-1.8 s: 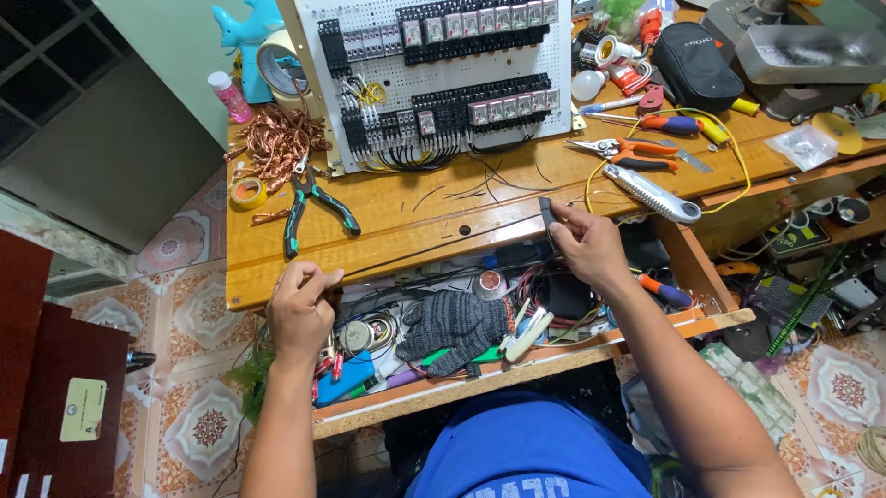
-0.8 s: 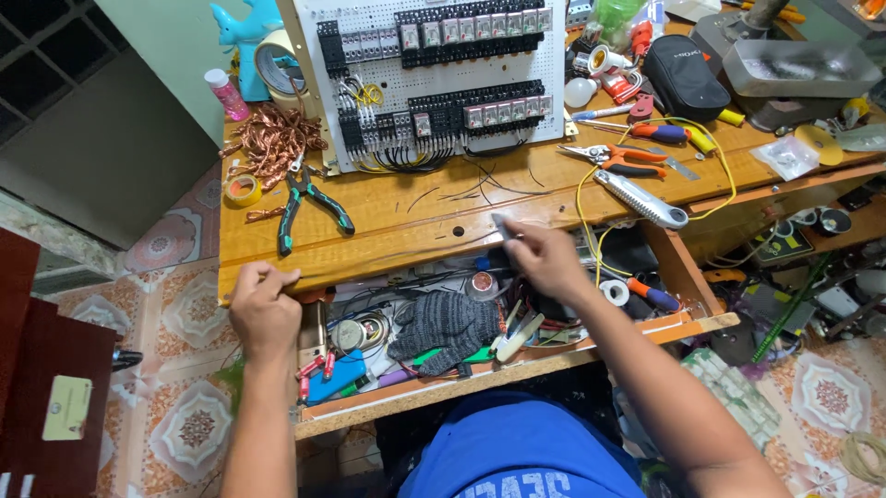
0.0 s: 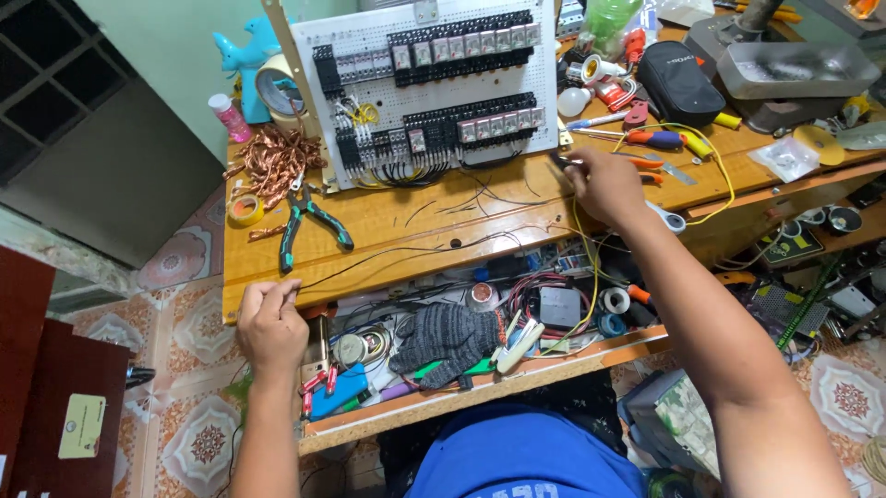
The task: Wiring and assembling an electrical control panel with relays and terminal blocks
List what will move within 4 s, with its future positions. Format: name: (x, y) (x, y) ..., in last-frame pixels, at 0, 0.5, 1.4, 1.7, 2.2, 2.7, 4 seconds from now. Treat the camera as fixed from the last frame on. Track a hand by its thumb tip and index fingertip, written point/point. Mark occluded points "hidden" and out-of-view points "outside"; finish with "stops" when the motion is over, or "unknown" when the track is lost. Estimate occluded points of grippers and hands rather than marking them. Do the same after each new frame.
long thin black wire: (415, 249) (459, 251) (529, 223) stops
left hand: (289, 290)/(299, 284) (363, 268)/(374, 249) (521, 224)/(523, 217) (526, 226)/(526, 223) (524, 228)/(520, 229) stops
right hand: (570, 173)/(571, 157) (550, 231)/(553, 223) (564, 212)/(564, 211) (572, 224)/(573, 232) (560, 202)/(570, 200) (537, 210)/(548, 209) (563, 216)/(571, 210)

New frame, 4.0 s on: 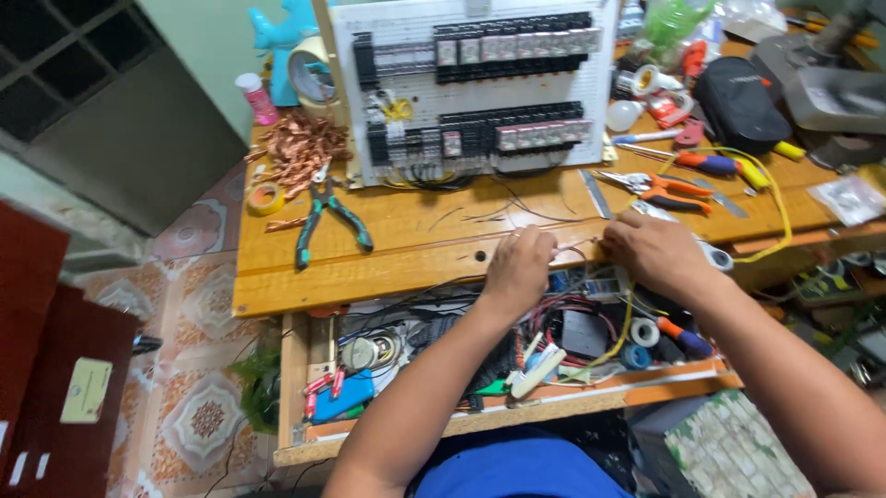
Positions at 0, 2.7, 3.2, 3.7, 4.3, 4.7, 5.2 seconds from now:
long thin black wire: (570, 250) hidden hidden (405, 269) (429, 265) (429, 268) (422, 270)
right hand: (602, 247)/(611, 240) (835, 238)/(849, 229) (828, 233)/(840, 229) (855, 214)/(853, 212) (600, 201)/(609, 186) (601, 196)/(607, 181) (595, 207)/(600, 195)

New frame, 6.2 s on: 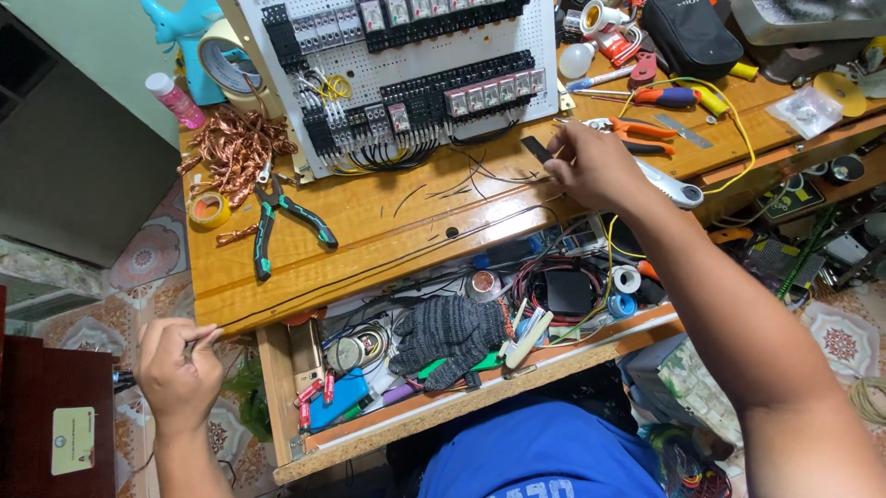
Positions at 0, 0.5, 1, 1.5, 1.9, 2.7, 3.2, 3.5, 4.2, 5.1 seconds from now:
dark metal blade: (539, 152) (544, 215) (567, 215) (549, 228) (521, 246) (537, 250) (540, 209) stops
long thin black wire: (374, 267) (383, 268) (394, 273) (369, 301) (366, 291) (375, 276) (376, 270) (383, 271) (381, 272) (375, 264)
left hand: (206, 326)/(208, 336) (213, 335)/(215, 340) (219, 346)/(215, 351) (204, 385)/(200, 392) (201, 373)/(198, 380) (214, 347)/(209, 356) (218, 333)/(215, 332) (200, 353)/(223, 327) (204, 343)/(223, 328) (206, 328)/(208, 319)
right hand: (550, 166)/(555, 154) (548, 224)/(548, 200) (569, 228)/(574, 197) (559, 238)/(558, 243) (530, 255)/(531, 262) (550, 255)/(549, 261) (552, 215)/(547, 194) (542, 224)/(542, 205) (540, 227)/(538, 209) (546, 220)/(540, 199)

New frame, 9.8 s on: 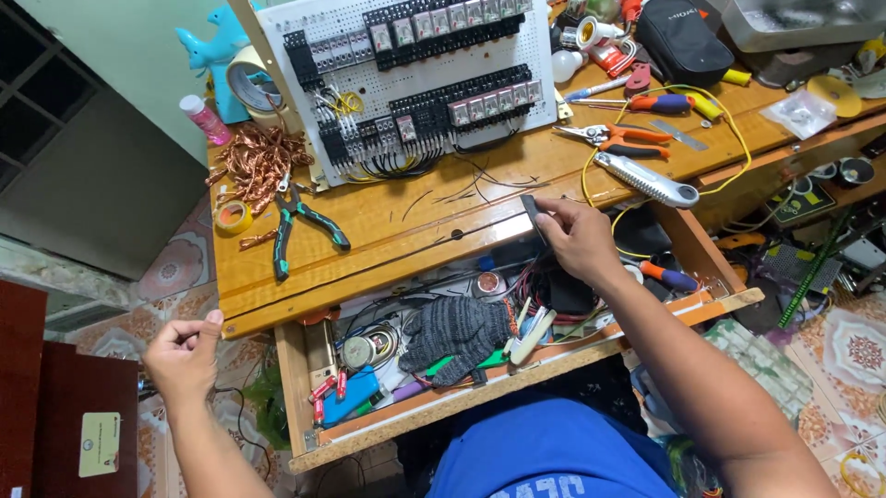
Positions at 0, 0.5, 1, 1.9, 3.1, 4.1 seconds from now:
dark metal blade: (530, 212) (531, 212) (527, 214) (528, 216) (525, 220) (443, 262)
right hand: (541, 216)/(535, 201) (538, 221)/(537, 203) (531, 225)/(531, 207) (534, 225)/(530, 208) (528, 232)/(530, 219) (457, 272)/(452, 257)

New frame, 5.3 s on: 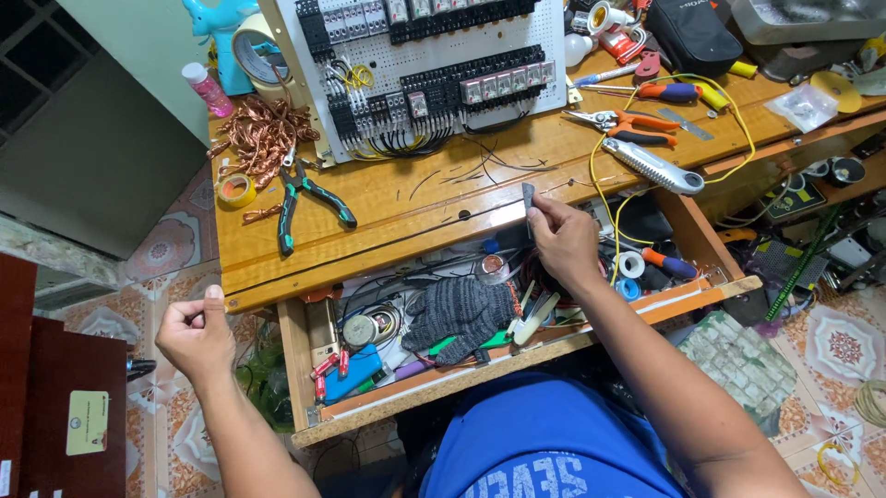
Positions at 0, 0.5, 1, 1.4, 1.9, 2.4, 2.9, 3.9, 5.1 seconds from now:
dark metal blade: (529, 199) (514, 200) (528, 197) (521, 200) (519, 205) (520, 206) (501, 212) (503, 209) (474, 221)
right hand: (531, 211)/(534, 195) (515, 216)/(518, 192) (531, 207)/(531, 188) (521, 211)/(527, 193) (525, 214)/(523, 193) (526, 218)/(526, 200) (492, 232)/(493, 214) (511, 219)/(507, 199) (486, 234)/(484, 218)

